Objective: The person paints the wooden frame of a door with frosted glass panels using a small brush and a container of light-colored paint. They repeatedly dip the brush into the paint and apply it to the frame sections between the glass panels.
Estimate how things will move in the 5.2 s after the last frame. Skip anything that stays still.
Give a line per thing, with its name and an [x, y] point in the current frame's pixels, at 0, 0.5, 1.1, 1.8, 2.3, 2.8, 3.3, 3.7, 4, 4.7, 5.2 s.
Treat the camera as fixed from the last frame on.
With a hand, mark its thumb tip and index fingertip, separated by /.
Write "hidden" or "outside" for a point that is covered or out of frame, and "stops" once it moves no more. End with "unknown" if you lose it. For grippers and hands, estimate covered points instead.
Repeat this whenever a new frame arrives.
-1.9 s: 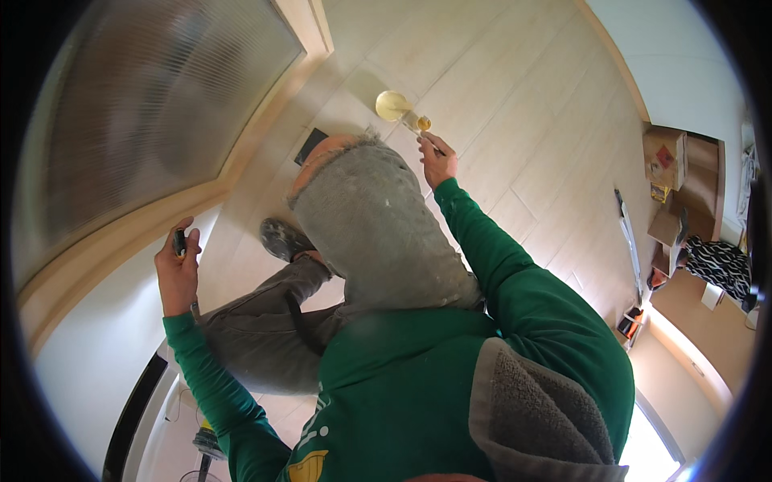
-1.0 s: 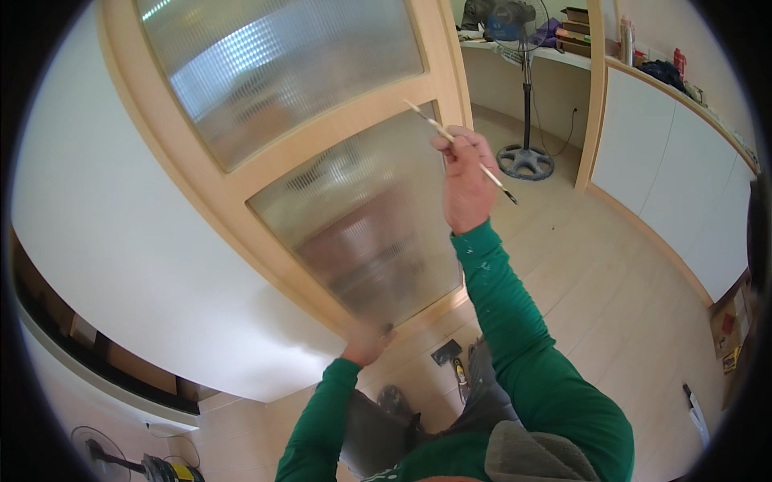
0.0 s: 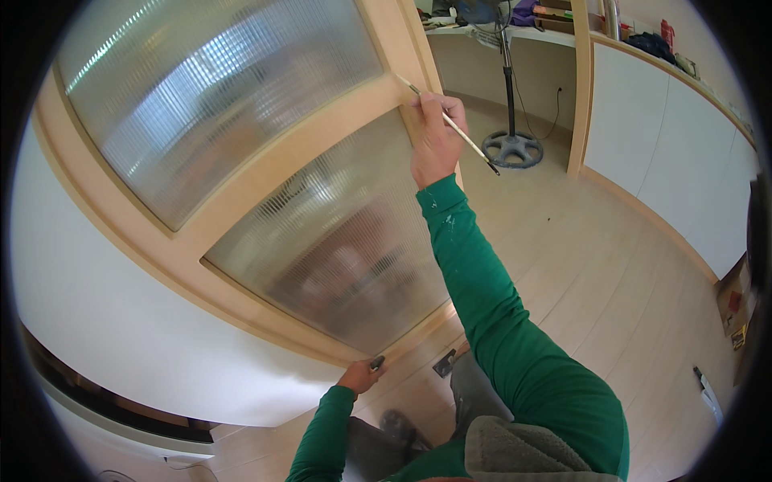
thin paintbrush: [448, 119] [445, 125] [447, 126] [444, 122] [438, 129] [427, 133] [429, 135] [419, 140] [410, 143] [397, 150] [400, 151]
right hand: [428, 98]/[427, 101] [422, 99]/[423, 99] [422, 99]/[422, 100] [419, 97]/[420, 99] [409, 100]/[410, 103] [398, 107]/[399, 108] [399, 105]/[401, 109] [385, 112]/[389, 115] [378, 115]/[382, 118] [363, 123]/[366, 127] [366, 123]/[369, 126]

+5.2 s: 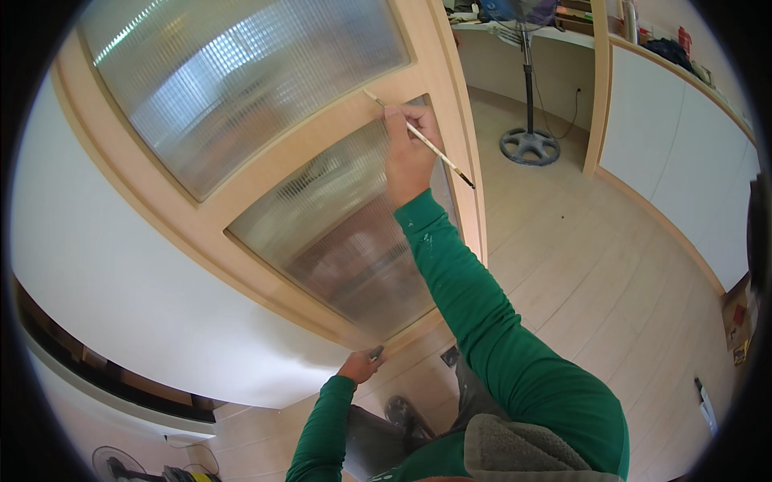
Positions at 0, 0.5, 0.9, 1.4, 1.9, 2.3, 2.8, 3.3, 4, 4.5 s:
thin paintbrush: [421, 137] [410, 143] [399, 149] [389, 153] [390, 152] [382, 155] [377, 160] [385, 157] [383, 158] [386, 152]
right hand: [390, 109]/[393, 113] [377, 117]/[380, 119] [363, 123]/[367, 124] [354, 129]/[358, 130] [354, 128]/[358, 128] [347, 131]/[350, 132] [342, 137]/[346, 136] [350, 135]/[353, 135] [345, 137]/[350, 137] [351, 128]/[353, 133]

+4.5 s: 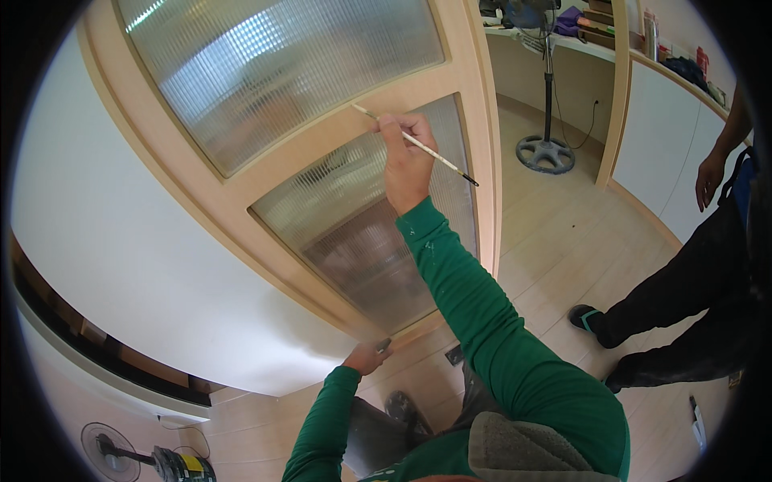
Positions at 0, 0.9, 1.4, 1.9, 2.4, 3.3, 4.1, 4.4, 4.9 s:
thin paintbrush: [417, 143] [442, 162] [421, 102] [404, 108] [373, 116] [473, 222] [442, 119] [408, 135] [369, 157]
right hand: [385, 118]/[386, 122] [427, 123]/[419, 115] [414, 86]/[412, 85] [396, 95]/[389, 96] [360, 101]/[354, 103] [459, 205]/[470, 179] [425, 106]/[458, 70] [392, 121]/[416, 83] [352, 147]/[363, 134]

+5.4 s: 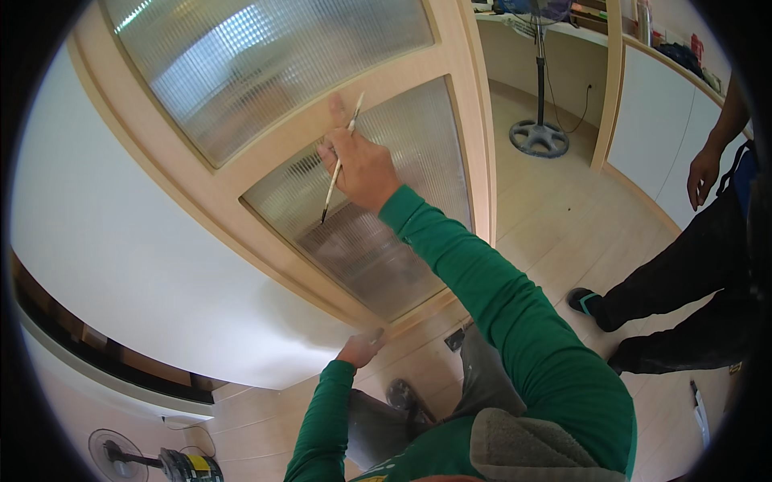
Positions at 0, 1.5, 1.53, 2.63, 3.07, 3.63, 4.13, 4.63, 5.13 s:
thin paintbrush: [340, 158] [531, 324] [531, 324] [536, 317] [544, 292] [359, 174] [326, 179] stops
small black and yellow hand tool: [376, 336] [354, 349] [354, 350] [355, 349] [359, 351] [374, 338] stops
left hand: [385, 340]/[381, 333] [368, 352]/[363, 349] [368, 352]/[362, 350] [369, 351]/[363, 348] [370, 355]/[366, 348] [383, 343]/[375, 339] stops
right hand: [325, 150]/[336, 139] [523, 321]/[523, 322] [523, 320]/[523, 322] [529, 315]/[532, 320] [537, 289]/[537, 289] [321, 160]/[328, 148] [289, 161]/[293, 155] stops

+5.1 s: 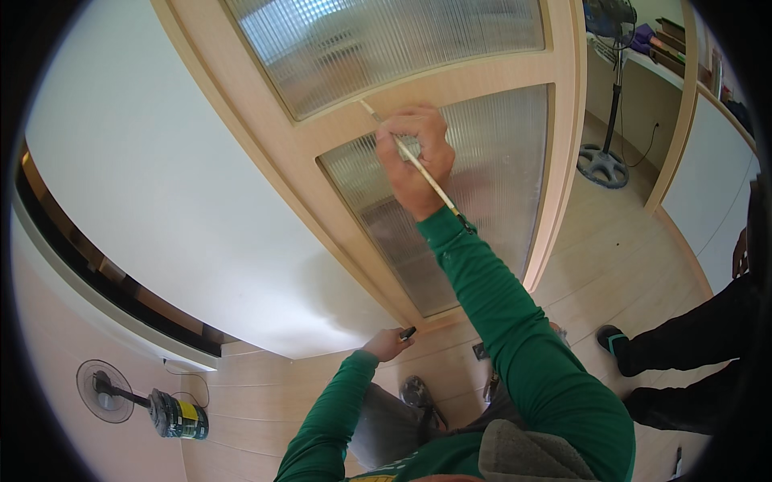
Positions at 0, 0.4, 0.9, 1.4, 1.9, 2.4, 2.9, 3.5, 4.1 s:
thin paintbrush: [417, 164] [423, 160] [412, 166] [394, 176] [398, 175] [387, 180] [391, 182] [406, 168] [409, 171]
right hand: [382, 133]/[388, 128] [390, 130]/[399, 124] [381, 135]/[389, 130] [369, 146]/[371, 141] [371, 146]/[372, 140] [366, 151]/[363, 144] [366, 149]/[363, 145] [386, 138]/[386, 130] [385, 138]/[387, 131]

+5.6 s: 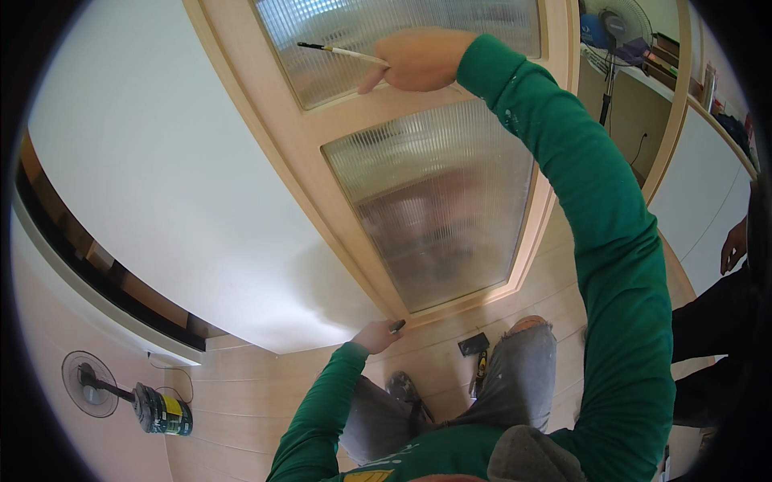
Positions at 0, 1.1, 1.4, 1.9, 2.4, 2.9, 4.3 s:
thin paintbrush: [368, 59] [508, 362] [423, 169] [367, 146] [336, 166] [422, 54] [573, 299]
right hand: [399, 73]/[370, 87] [517, 344]/[503, 333] [425, 177]/[422, 117] [371, 151]/[395, 90] [344, 168]/[347, 110] [411, 75]/[366, 44] [566, 310]/[554, 294]

